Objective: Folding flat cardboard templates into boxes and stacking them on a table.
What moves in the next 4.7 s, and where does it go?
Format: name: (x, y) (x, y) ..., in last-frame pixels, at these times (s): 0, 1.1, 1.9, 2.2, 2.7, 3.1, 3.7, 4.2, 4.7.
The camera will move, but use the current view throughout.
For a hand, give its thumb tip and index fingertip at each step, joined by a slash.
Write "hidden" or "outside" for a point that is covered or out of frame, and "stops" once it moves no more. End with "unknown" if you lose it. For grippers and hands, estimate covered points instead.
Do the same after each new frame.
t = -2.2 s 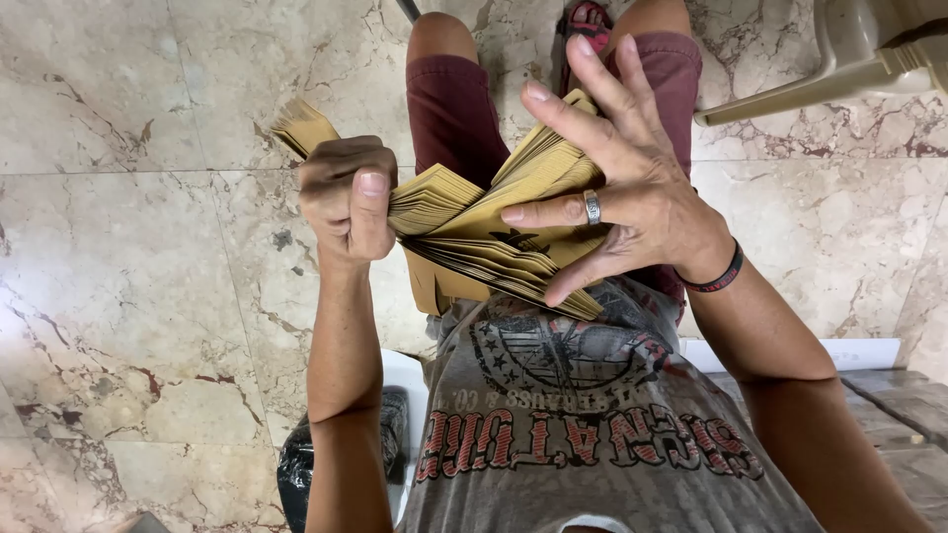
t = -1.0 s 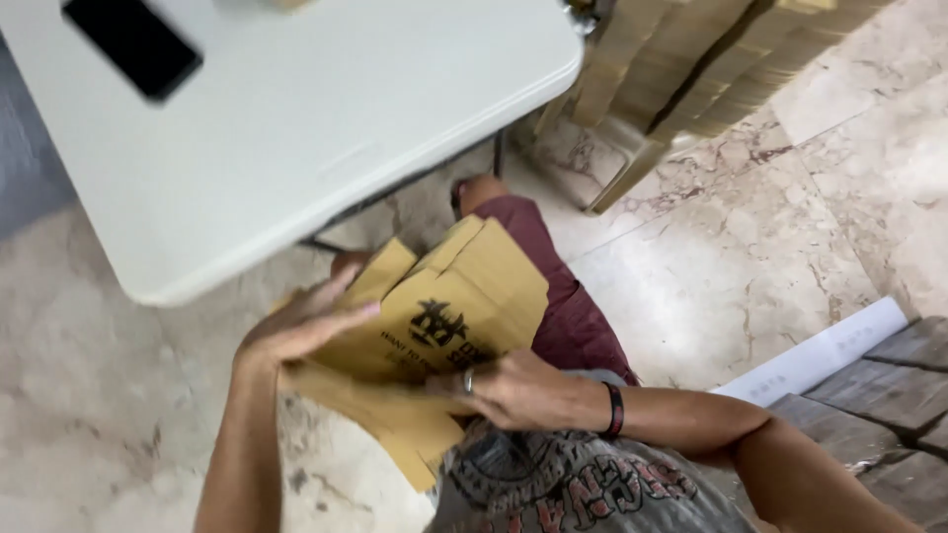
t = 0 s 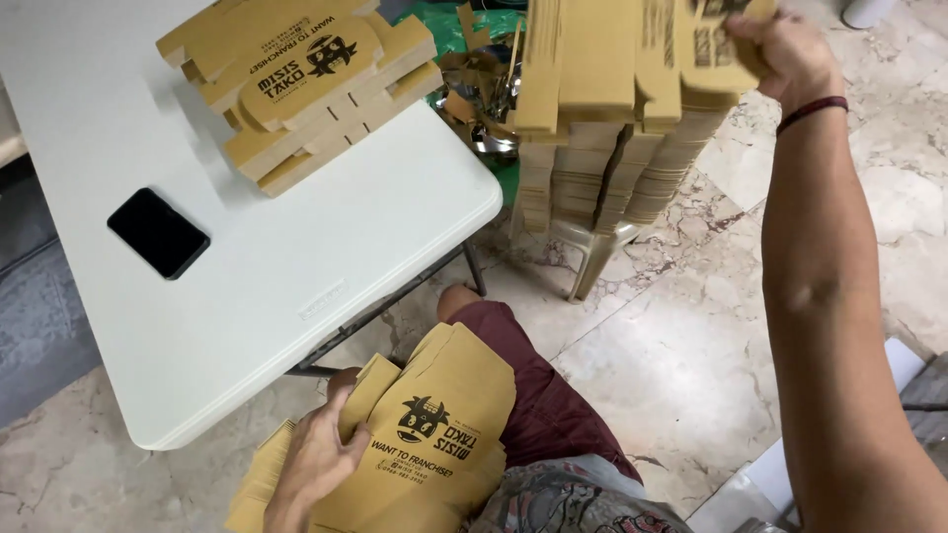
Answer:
bundle of flat printed cardboard box templates: (393, 452) outside (405, 465) (310, 398) (288, 158) (301, 164) (282, 108) (302, 43) (300, 53)
few flat printed cardboard box templates: (644, 52) (628, 62) stops
left hand: (367, 434)/(358, 400) outside/(315, 530) (397, 474)/(392, 449) outside/(154, 458) (237, 254)/(174, 212) (270, 270)/(238, 246) (263, 225)/(232, 198) (252, 92)/(250, 73) (246, 101)/(221, 104)
right hand: (730, 17)/(731, 20) (317, 470)/(361, 423) (364, 463)/(340, 455) (368, 342)/(348, 324) (353, 120)/(341, 74) (409, 140)/(438, 73) (399, 99)/(390, 66) (370, 3)/(397, 11) outside/(404, 8)

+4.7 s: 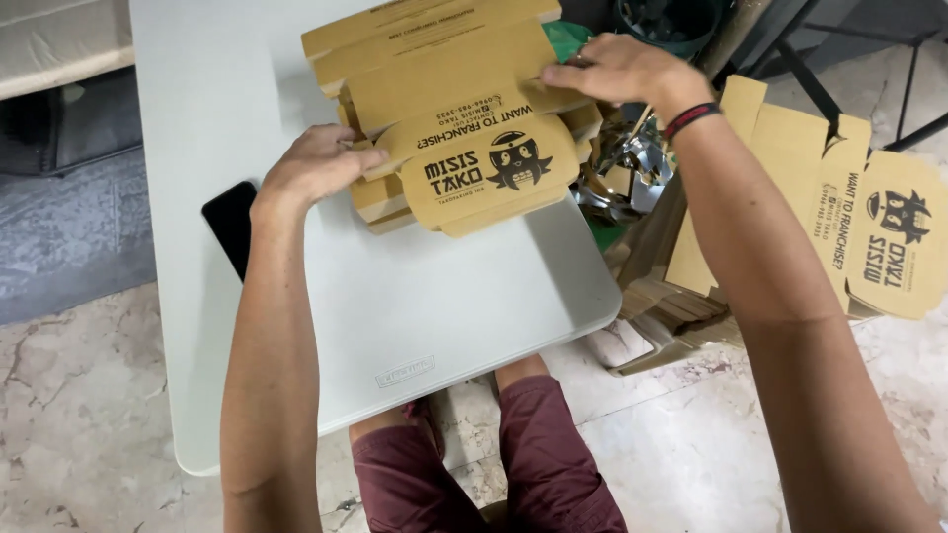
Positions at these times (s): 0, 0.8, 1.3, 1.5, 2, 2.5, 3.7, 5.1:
bundle of flat printed cardboard box templates: (456, 116) (461, 114) (458, 70) (438, 34) (437, 67) (441, 75) (429, 66) (429, 66)
left hand: (385, 155)/(351, 137) (382, 186)/(361, 136) (362, 136)/(338, 77) (346, 98)/(329, 52) (355, 124)/(330, 82) (359, 145)/(347, 115) (324, 97)/(280, 57) (691, 300)/(660, 270)
right hand: (538, 72)/(573, 84) (575, 113)/(572, 65) (579, 60)/outside unknown

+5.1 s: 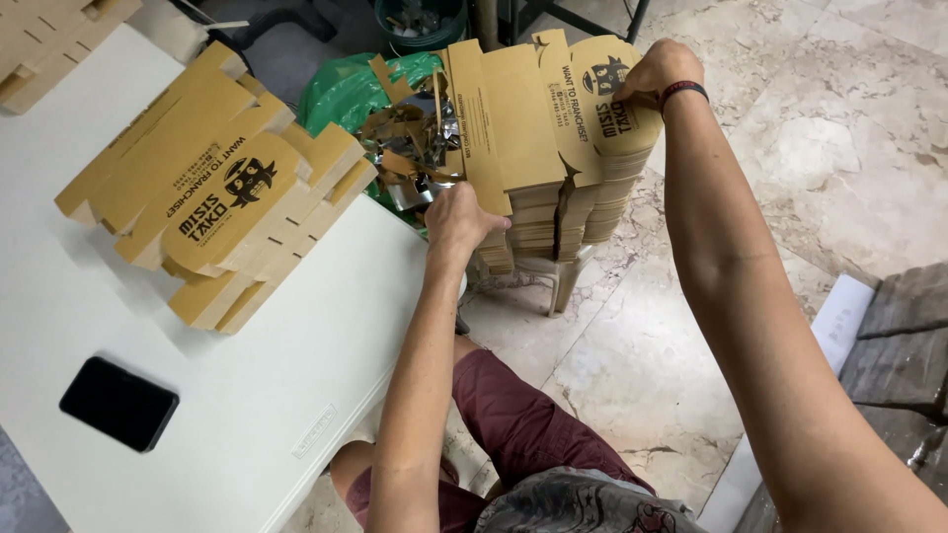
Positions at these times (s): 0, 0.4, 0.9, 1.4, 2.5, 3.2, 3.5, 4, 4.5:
bundle of flat printed cardboard box templates: (548, 116) (544, 113) (559, 84) hidden (219, 335) (244, 338) (244, 335) (235, 356) (215, 438)
left hand: (513, 226)/(474, 219) (510, 222)/(471, 211) (510, 219)/(466, 187) (292, 324)/(154, 337) (228, 398)/(197, 390) (238, 402)/(213, 398) (226, 406)/(219, 393) (236, 394)/(211, 390) (204, 473)/(158, 461)
right hand: (612, 98)/(646, 85) (612, 96)/(641, 87) (620, 32)/(617, 28) unknown

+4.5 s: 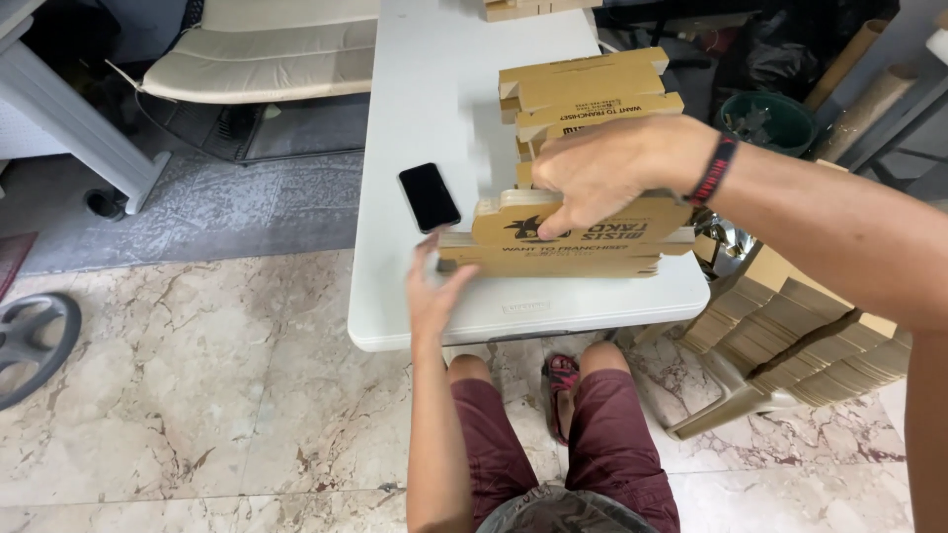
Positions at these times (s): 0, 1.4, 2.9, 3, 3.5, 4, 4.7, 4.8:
bundle of flat printed cardboard box templates: (566, 237) (503, 472) (506, 487) (500, 486) (514, 491) (502, 503) (505, 498) (508, 497)
left hand: (463, 270)/(440, 243) (439, 442)/(420, 431) (451, 409)/(443, 454) (446, 405)/(445, 436) (415, 419)/(420, 465) (400, 439)/(413, 488) (396, 445)/(405, 491) (396, 446)/(404, 490)
right hand: (547, 231)/(578, 215) (512, 400)/(551, 414) (489, 474)/(525, 456) (483, 470)/(521, 456) (542, 458)/(535, 427) (585, 512)/(562, 499) (580, 490)/(557, 471) (580, 517)/(551, 473)

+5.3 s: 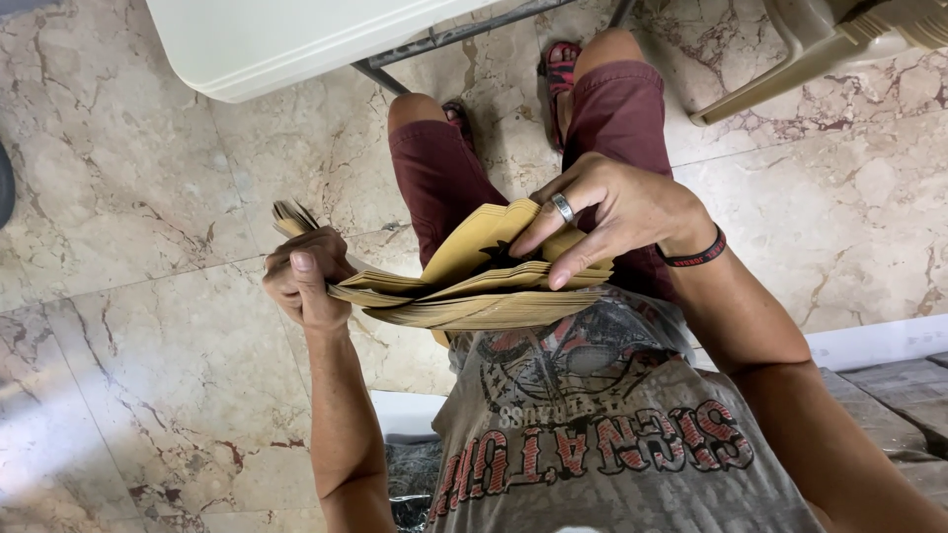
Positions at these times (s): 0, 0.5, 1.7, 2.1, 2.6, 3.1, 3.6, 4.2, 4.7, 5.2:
right hand: (545, 287)/(504, 250) (551, 305)/(502, 255) (532, 316)/(491, 268) (541, 299)/(500, 258) (533, 266)/(492, 258) (536, 311)/(492, 256) (516, 253)/(489, 246) (523, 309)/(483, 245) (528, 304)/(486, 245) (519, 262)/(466, 246)

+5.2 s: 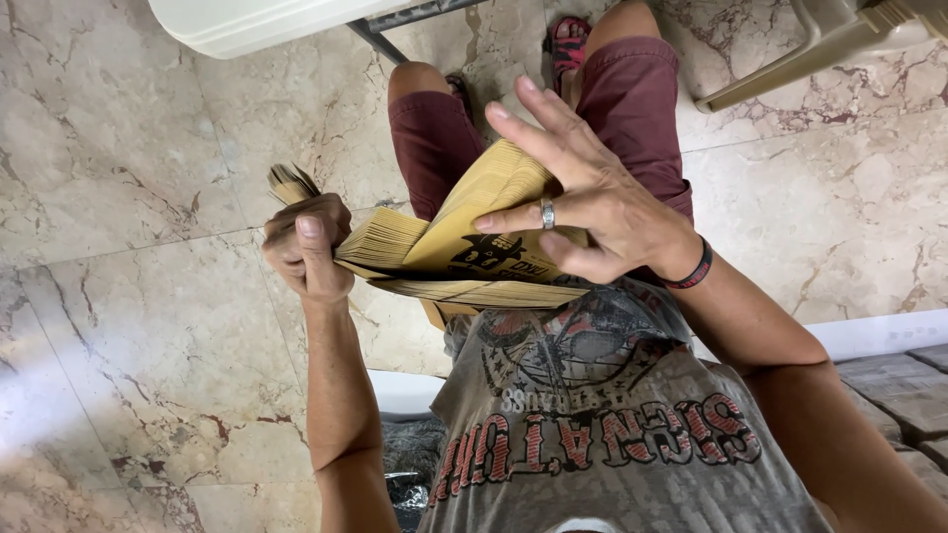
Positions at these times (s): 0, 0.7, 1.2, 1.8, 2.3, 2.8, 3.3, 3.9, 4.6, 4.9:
bundle of flat printed cardboard box templates: (452, 252) (452, 250) (455, 244) (481, 168) (490, 191) (487, 198) (473, 209) (469, 216) stops
left hand: (308, 219)/(322, 261) (309, 215)/(320, 257) (307, 202)/(319, 250) (384, 33)/(398, 114) (345, 101)/(357, 167) (328, 121)/(342, 182) (315, 144)/(336, 204) (309, 148)/(334, 209) (313, 148)/(340, 209) (319, 146)/(340, 207)
right hand: (530, 243)/(477, 224) (524, 285)/(482, 221) (502, 215)/(494, 197) (592, 88)/(567, 78) (550, 217)/(532, 123) (546, 228)/(521, 144) (537, 257)/(508, 165) (537, 269)/(504, 177) (533, 232)/(518, 189) (539, 170)/(495, 170)

